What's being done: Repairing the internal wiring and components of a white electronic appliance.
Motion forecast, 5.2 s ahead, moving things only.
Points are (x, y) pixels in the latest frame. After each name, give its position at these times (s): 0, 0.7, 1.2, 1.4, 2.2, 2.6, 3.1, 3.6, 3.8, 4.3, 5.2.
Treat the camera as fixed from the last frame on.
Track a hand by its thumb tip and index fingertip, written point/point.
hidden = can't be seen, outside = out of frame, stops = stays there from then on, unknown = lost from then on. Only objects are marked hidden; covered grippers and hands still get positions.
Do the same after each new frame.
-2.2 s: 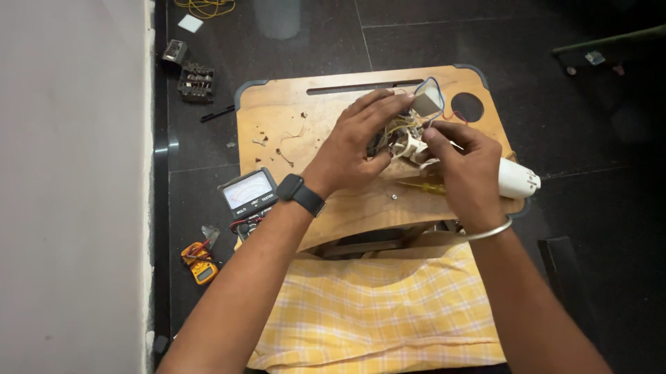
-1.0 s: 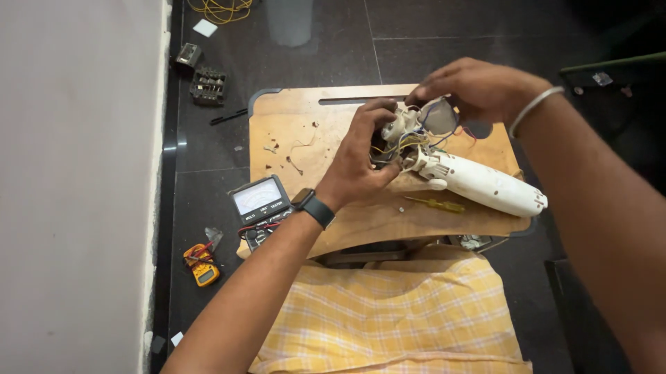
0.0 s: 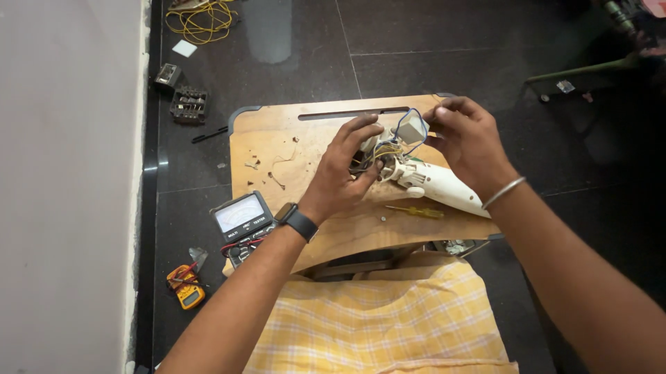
white appliance with exposed motor and wiring: (425, 177) (424, 174) (423, 176) (420, 176) (418, 172) (420, 176) (414, 174) (414, 175) (416, 174) (419, 173) (412, 170)
left hand: (381, 165)/(382, 127) (380, 167)/(383, 131) (379, 168)/(383, 131) (379, 170)/(384, 131) (378, 165)/(385, 128) (377, 168)/(384, 130) (379, 168)/(384, 127) (394, 161)/(384, 136) (391, 161)/(383, 142) (386, 162)/(376, 153) (379, 170)/(378, 164)
right hand: (440, 110)/(439, 105) (402, 93)/(400, 88) (396, 81)/(392, 79) (387, 92)/(385, 91) (433, 177)/(438, 171) (445, 146)/(445, 140) (431, 164)/(428, 158) (429, 159)/(428, 154) (430, 161)/(426, 153) (425, 147)/(421, 139) (416, 162)/(412, 155)

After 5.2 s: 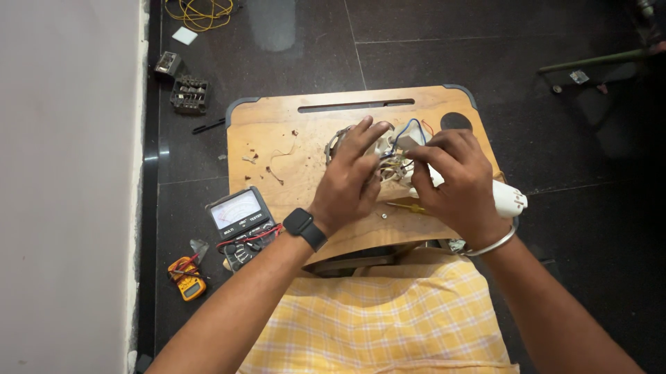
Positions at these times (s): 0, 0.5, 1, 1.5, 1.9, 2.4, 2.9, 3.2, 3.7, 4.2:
white appliance with exposed motor and wiring: (412, 169) (412, 167) (415, 168) (417, 171) (421, 172) (421, 171) (427, 173) stops
yellow screwdriver: (412, 207) (412, 207) (412, 207) (412, 207) (412, 207) (412, 207) (412, 207) (412, 207) (416, 218) (401, 233)
left hand: (378, 168)/(377, 162) (391, 176)/(381, 182) (382, 166)/(395, 159) (389, 164)/(389, 152) (388, 165)/(391, 156) (384, 166)/(393, 157) (380, 163)/(395, 143) stops
right hand: (417, 161)/(413, 154) (419, 158)/(416, 150) (421, 158)/(418, 150) (420, 173)/(413, 161) (430, 163)/(425, 153) (428, 173)/(437, 167) (446, 175)/(453, 166) (435, 234)/(436, 209) (429, 227)/(436, 214) (412, 231)/(396, 216)

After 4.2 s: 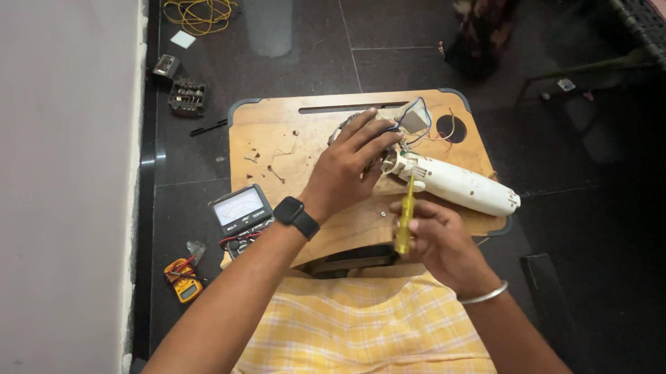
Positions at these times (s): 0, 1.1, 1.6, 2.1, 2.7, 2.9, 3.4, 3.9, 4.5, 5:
yellow screwdriver: (406, 216) (388, 193) (380, 190) (376, 189) (387, 194) (395, 200) (393, 197) (389, 197) (389, 200) (413, 203)
right hand: (412, 223)/(396, 209) (392, 199)/(377, 189) (391, 186)/(367, 186) (389, 182)/(366, 181) (380, 183)/(379, 186) (386, 185)/(382, 185) (404, 183)/(388, 179) (405, 184)/(388, 176) (394, 181)/(392, 177) (408, 207)/(415, 196)

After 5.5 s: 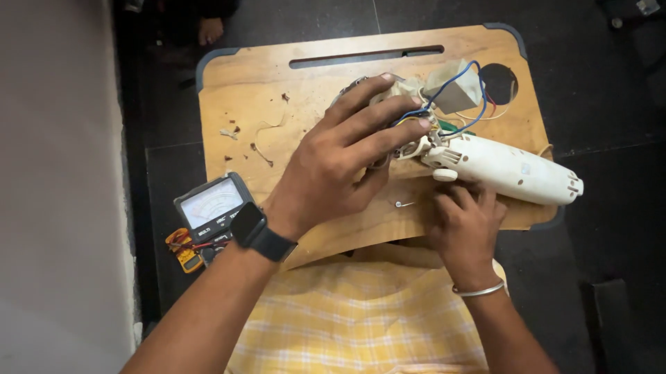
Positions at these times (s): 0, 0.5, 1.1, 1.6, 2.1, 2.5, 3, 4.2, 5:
white appliance with exposed motor and wiring: (454, 151) (445, 155) (453, 157) (460, 153) (459, 150) (450, 148) (447, 151) (439, 143) (437, 143)
left hand: (382, 151)/(427, 124) (383, 159)/(428, 136) (380, 157)/(428, 133) (384, 157)/(431, 133) (386, 159)/(434, 135) (387, 161)/(435, 138) (388, 160)/(437, 136) (418, 168)/(415, 160) (418, 169)/(409, 152)
right hand: (430, 220)/(434, 198) (475, 124)/(467, 134) (499, 108)/(495, 127) (532, 95)/(528, 89) (456, 182)/(457, 174) (466, 149)/(465, 140) (475, 141)/(469, 135) (443, 152)/(445, 148) (441, 149)/(443, 145)

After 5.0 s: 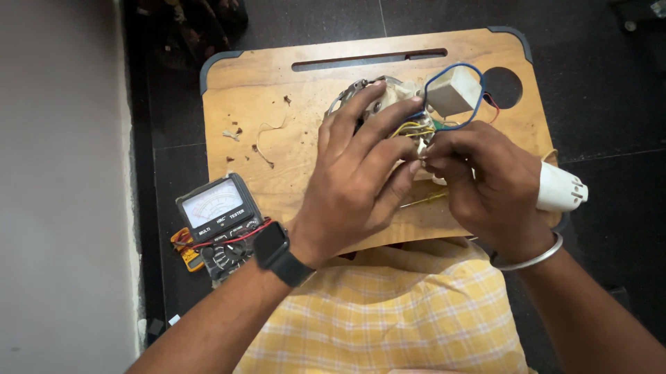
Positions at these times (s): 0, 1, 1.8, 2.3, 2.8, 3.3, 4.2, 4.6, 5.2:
left hand: (416, 168)/(407, 152) (420, 186)/(410, 153) (400, 172)/(408, 164) (411, 180)/(404, 172) (402, 177)/(406, 169) (398, 168)/(401, 161) (401, 173)/(399, 158) (398, 183)/(396, 167) (399, 186)/(403, 176)
right hand: (439, 150)/(440, 145) (445, 153)/(445, 153) (430, 160)/(437, 157) (433, 158)/(437, 155) (434, 155)/(436, 155) (431, 157)/(436, 154) stops

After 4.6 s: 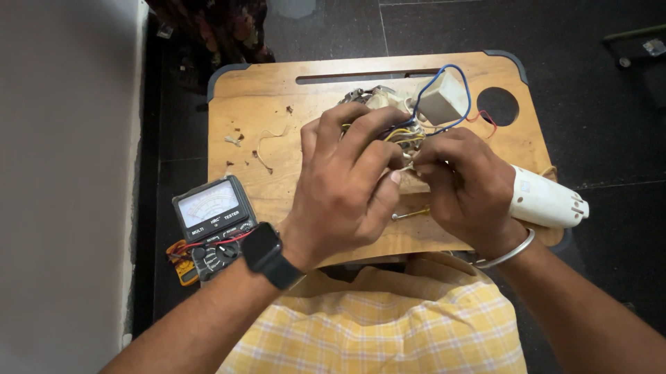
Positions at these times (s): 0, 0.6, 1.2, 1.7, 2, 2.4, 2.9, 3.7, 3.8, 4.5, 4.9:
left hand: (393, 177)/(391, 162) (394, 180)/(398, 169) (393, 175)/(409, 169) (400, 176)/(395, 166) (400, 174)/(408, 160) (403, 172)/(399, 152) (404, 174)/(405, 159) (400, 172)/(402, 157) (402, 170)/(399, 154) (395, 163)/(407, 137) (395, 167)/(407, 138)
right hand: (426, 154)/(428, 151) (425, 155)/(430, 153) (420, 158)/(425, 154) (420, 159)/(425, 156) (423, 157)/(428, 152) (424, 154)/(431, 151) (425, 155)/(430, 149) (419, 155)/(427, 150) (418, 159)/(426, 152) (451, 145)/(442, 139) (451, 140)/(439, 133)

